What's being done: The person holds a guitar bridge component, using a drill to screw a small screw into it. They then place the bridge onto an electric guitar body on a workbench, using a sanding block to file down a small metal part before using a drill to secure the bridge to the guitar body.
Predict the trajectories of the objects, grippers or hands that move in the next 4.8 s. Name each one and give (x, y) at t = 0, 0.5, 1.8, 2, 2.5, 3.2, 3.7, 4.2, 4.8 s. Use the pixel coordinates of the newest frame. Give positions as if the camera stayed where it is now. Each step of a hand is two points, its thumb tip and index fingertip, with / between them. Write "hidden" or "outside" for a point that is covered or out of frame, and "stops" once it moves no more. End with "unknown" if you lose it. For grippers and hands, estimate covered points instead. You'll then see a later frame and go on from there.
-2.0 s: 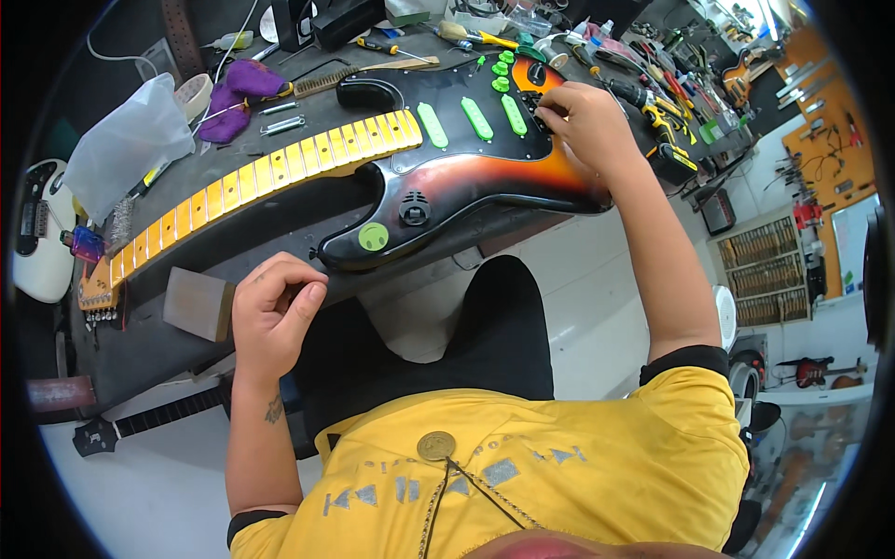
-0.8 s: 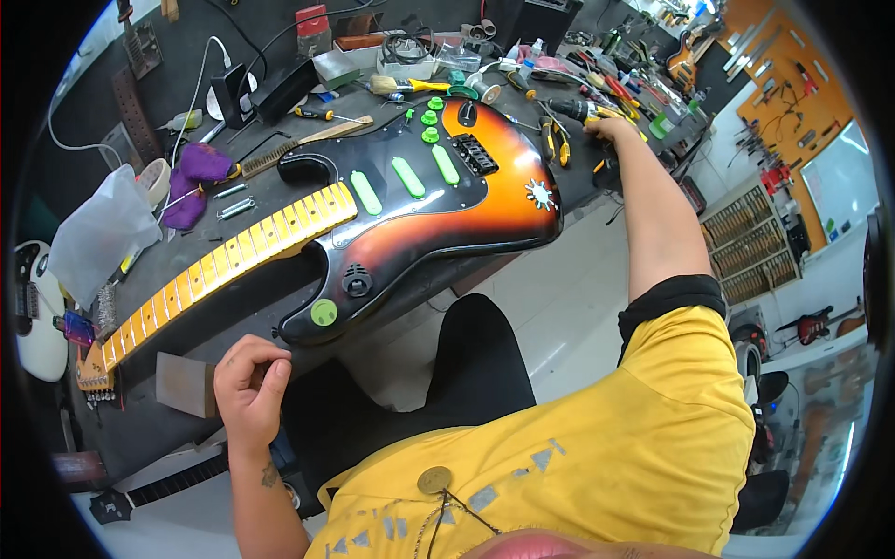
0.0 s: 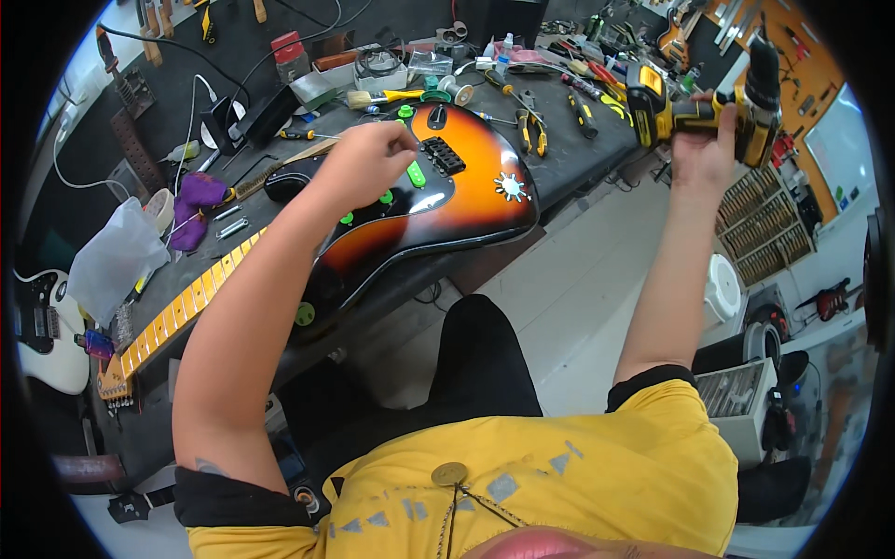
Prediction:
yellow and black cordless drill: (716, 109) (643, 100) (481, 71) (468, 72) (458, 83) (463, 82) (504, 73) (596, 130) (602, 126)
left hand: (413, 157)/(411, 149) (441, 165)/(441, 153) (444, 163)/(436, 152) (443, 163)/(435, 151) (420, 148)/(436, 147) (418, 147)/(434, 146) (416, 144)/(431, 143) (303, 147)/(310, 137) (200, 242)/(205, 238)
right hand: (723, 108)/(719, 99) (628, 115)/(641, 94) (524, 90)/(541, 36) (520, 86)/(534, 30) (516, 83)/(525, 31) (513, 84)/(522, 32) (529, 86)/(546, 54) (607, 109)/(609, 113) (613, 111)/(620, 122)

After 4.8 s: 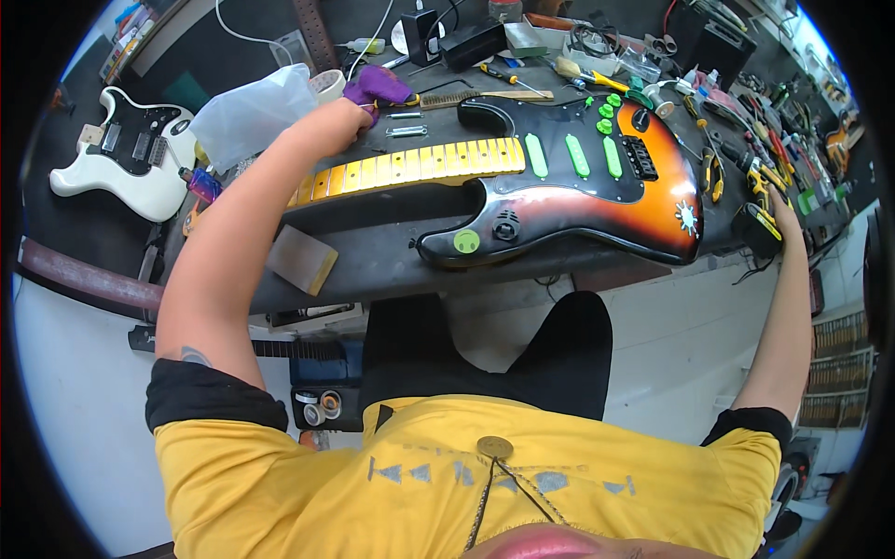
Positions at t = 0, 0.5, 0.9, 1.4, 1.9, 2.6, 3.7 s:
gray sanding block: (302, 260) (302, 260) (302, 260) (299, 262) (295, 262) (301, 264) (285, 269)
small metal screw: hidden (279, 116) (243, 219) (244, 237) (246, 253) hidden (258, 254)
left hand: (350, 135)/(356, 133) (278, 117)/(290, 110) (229, 217)/(245, 219) (285, 254)/(279, 250) (239, 241)/(250, 259) (286, 250)/(281, 248) (249, 246)/(255, 249)
right hand: (766, 183)/(767, 196) (801, 233)/(791, 227) (383, 341)/(387, 308) (315, 298)/(338, 256) (316, 302)/(335, 248) (314, 299)/(337, 254) (302, 289)/(325, 258)

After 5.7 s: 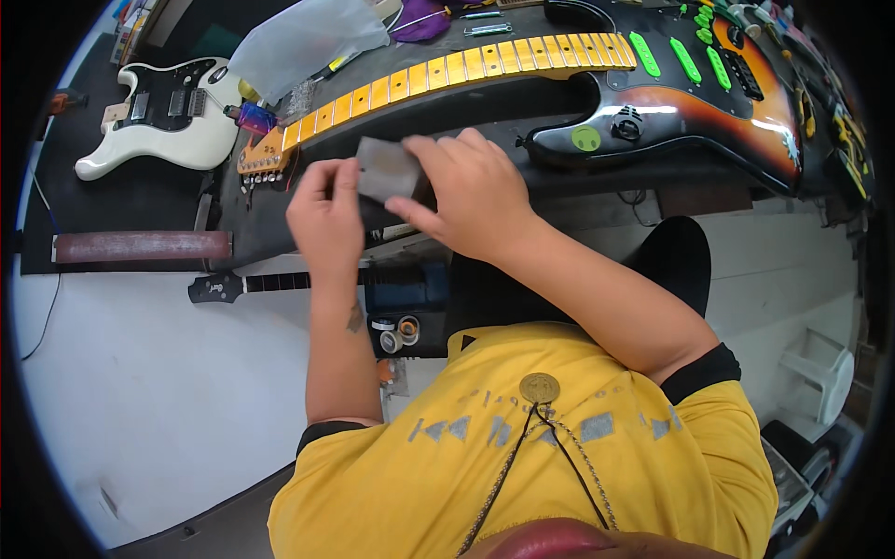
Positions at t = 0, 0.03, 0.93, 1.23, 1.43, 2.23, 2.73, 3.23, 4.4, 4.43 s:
gray sanding block: (389, 170) (392, 176) (405, 187) (402, 187) (405, 185) (388, 183) (387, 184) (389, 178) (390, 171) (391, 170)
left hand: (335, 159)/(338, 170) (350, 158)/(348, 168) (395, 157)/(386, 159) (384, 148)/(377, 148) (393, 159)/(387, 157) (375, 158)/(370, 160) (375, 158)/(368, 164) (397, 175)/(386, 184) (384, 176)/(374, 188) (387, 177)/(377, 190)
right hand: (409, 207)/(413, 157) (408, 209)/(413, 157) (414, 220)/(433, 178) (419, 221)/(429, 170) (418, 222)/(428, 170) (414, 222)/(432, 178) (417, 221)/(427, 167) (415, 221)/(433, 177) (418, 220)/(428, 167) (419, 219)/(429, 166)

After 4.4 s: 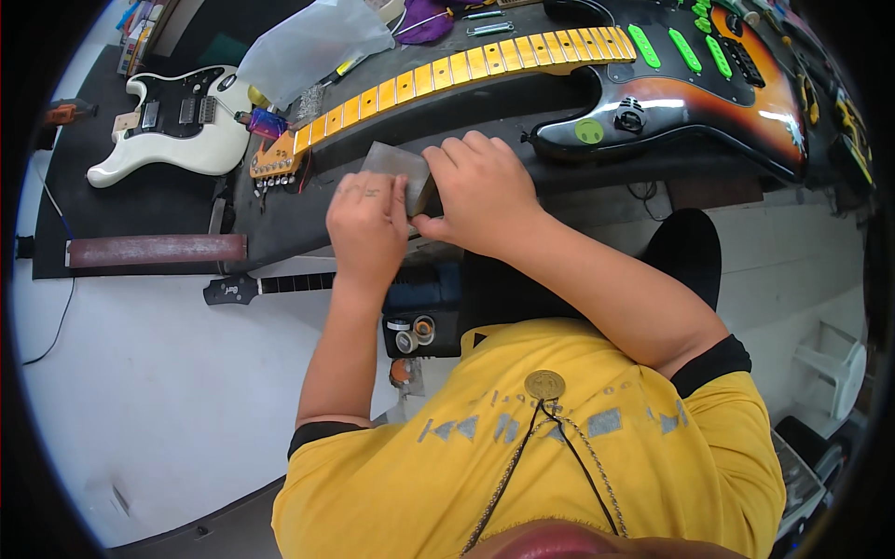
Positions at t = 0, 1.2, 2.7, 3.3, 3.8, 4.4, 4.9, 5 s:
small metal screw: hidden (334, 183) (737, 56) (734, 55) (733, 55) hidden hidden hidden
left hand: (395, 178)/(386, 190) (316, 159)/(331, 200) (596, 265)/(590, 264) stops
right hand: (428, 218)/(436, 166) (411, 213)/(420, 164) (746, 58)/(744, 51) (733, 50)/(751, 61) (737, 60)/(746, 60) (828, 107)/(841, 120) unknown

